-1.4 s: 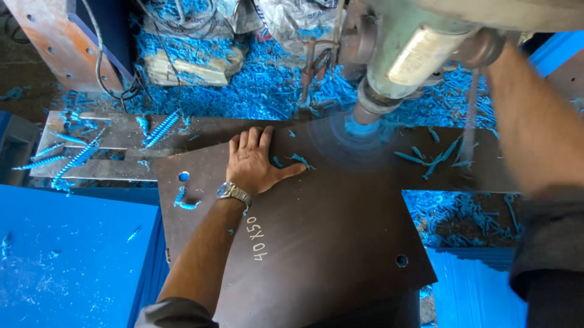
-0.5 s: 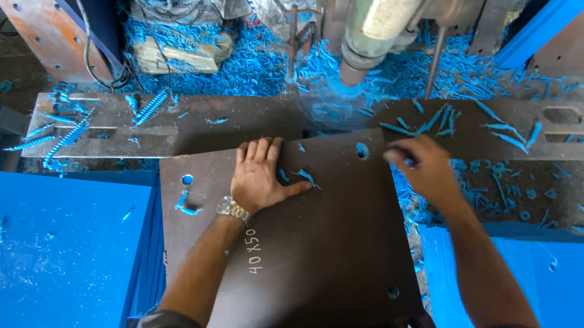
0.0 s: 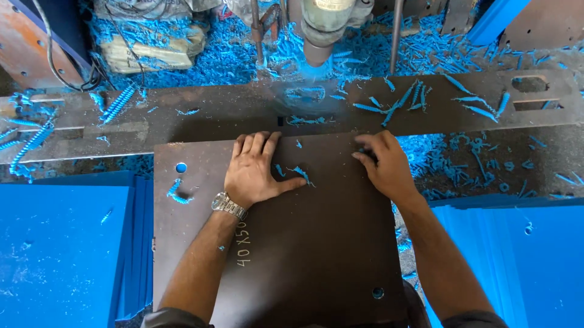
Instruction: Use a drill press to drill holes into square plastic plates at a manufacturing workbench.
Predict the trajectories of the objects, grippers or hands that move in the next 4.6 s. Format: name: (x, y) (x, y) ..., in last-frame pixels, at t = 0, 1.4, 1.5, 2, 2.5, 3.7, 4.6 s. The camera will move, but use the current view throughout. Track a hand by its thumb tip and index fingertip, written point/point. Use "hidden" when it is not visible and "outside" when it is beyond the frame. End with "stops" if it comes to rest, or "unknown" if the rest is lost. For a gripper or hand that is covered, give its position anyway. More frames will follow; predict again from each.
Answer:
tangle of blue plastic shavings: hidden hidden hidden hidden hidden (313, 74) (182, 95)
left hand: (302, 183)/(274, 131) (294, 172)/(275, 129) (282, 150)/(272, 124) outside outside (322, 82)/(302, 59) (201, 92)/(188, 84)
right hand: (356, 154)/(361, 145) (391, 149)/(401, 143) (380, 160)/(397, 146) (366, 167)/(382, 155) (360, 164)/(376, 151) stops

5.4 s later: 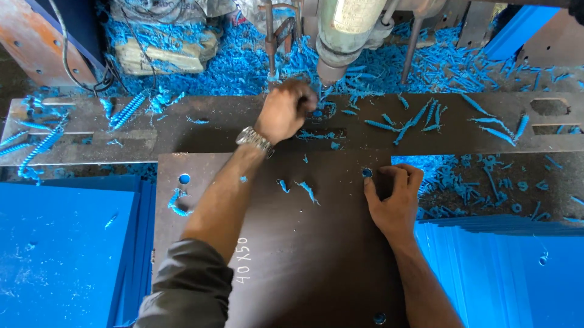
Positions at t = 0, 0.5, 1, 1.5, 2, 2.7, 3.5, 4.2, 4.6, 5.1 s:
brown square board marked 40X50: (276, 253) (276, 251) (277, 248) (268, 249) (274, 253) (276, 244) (260, 227) (238, 216) (252, 222) (272, 207)
left hand: (306, 106)/(308, 100) (253, 113)/(252, 112) (174, 139)/(157, 114) (222, 317)/(227, 307) outside/(237, 316) outside/(239, 318) outside/(191, 296) (167, 258)/(119, 247) (179, 260)/(145, 234) (199, 225)/(172, 200)
right hand: (367, 181)/(384, 171) (366, 181)/(382, 171) (370, 180)/(385, 169) (384, 177)/(388, 169) (364, 180)/(369, 173) (380, 157)/(388, 148) (379, 182)/(378, 181) (377, 212)/(374, 221) (373, 296)/(372, 293) (391, 273)/(382, 281)

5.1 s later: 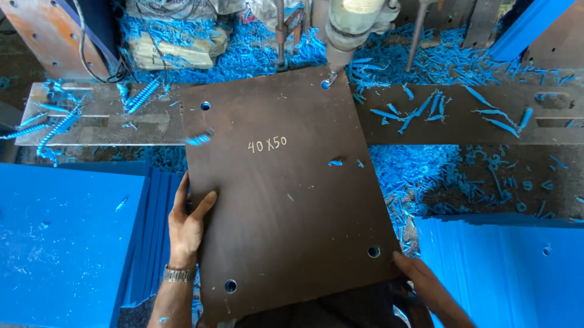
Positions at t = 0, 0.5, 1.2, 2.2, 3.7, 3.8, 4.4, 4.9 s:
drill press feed handle: (417, 36) (417, 36) (417, 36) (417, 36) (454, 64) (455, 65) (440, 65) (437, 66)
left hand: (215, 196)/(190, 173) (242, 100)/(231, 87) outside (260, 95)/(244, 80) (276, 103)/(249, 85) stops
right hand: (396, 260)/(387, 269) (392, 254)/(383, 259) (381, 259)/(376, 257) (395, 259)/(390, 261) (454, 105)/(466, 93) (455, 109)/(464, 99) (423, 111)/(416, 117) (409, 111)/(408, 115)

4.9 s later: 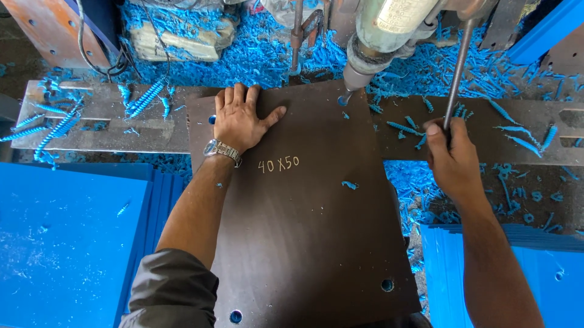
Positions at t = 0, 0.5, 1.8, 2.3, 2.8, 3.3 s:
drill press feed handle: (458, 73) (450, 70) (444, 61) (443, 54) (445, 48) (450, 37)
right hand: (431, 128)/(429, 131) (417, 118)/(425, 119) (408, 95)/(434, 86) (406, 85)/(437, 74) (407, 71)/(441, 60) (410, 67)/(444, 45)

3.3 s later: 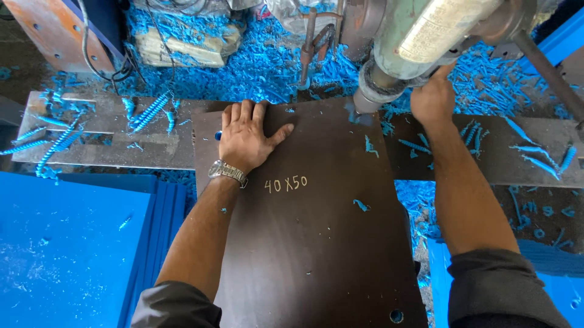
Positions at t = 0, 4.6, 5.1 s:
brown square board marked 40X50: (306, 226) (300, 222) (294, 222)
drill press feed handle: (461, 50) hidden (501, 39)
left hand: (291, 128)/(262, 101) (288, 124)/(263, 96) (287, 124)/(267, 90)

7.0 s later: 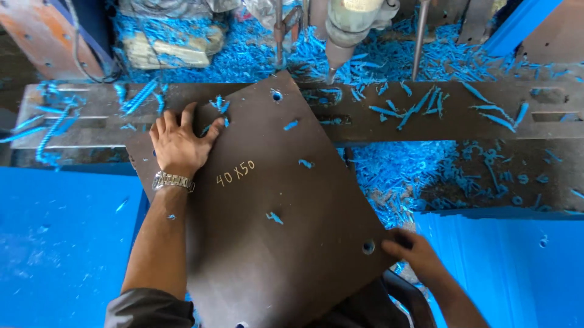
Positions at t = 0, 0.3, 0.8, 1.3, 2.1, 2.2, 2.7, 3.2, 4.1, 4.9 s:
brown square board marked 40X50: (260, 208) (275, 188) (300, 207) (298, 218) (295, 218) (294, 217) (295, 218) (295, 218) (322, 209) (302, 225)
left hand: (222, 122)/(192, 102) (204, 129)/(170, 122) (197, 200)/(174, 212) (197, 241)/(176, 257) (201, 241)/(175, 242) (200, 241)/(175, 243) (202, 240)/(175, 246) (201, 241)/(174, 248) (196, 249)/(200, 260) (190, 254)/(177, 251)
right hand: (387, 244)/(388, 231) (406, 176)/(404, 173) (407, 189)/(400, 188) (404, 183)/(399, 185) (409, 197)/(401, 204) (410, 195)/(404, 208) (411, 195)/(405, 211) (411, 196)/(412, 217) (434, 196)/(426, 198) (407, 202)/(403, 202)

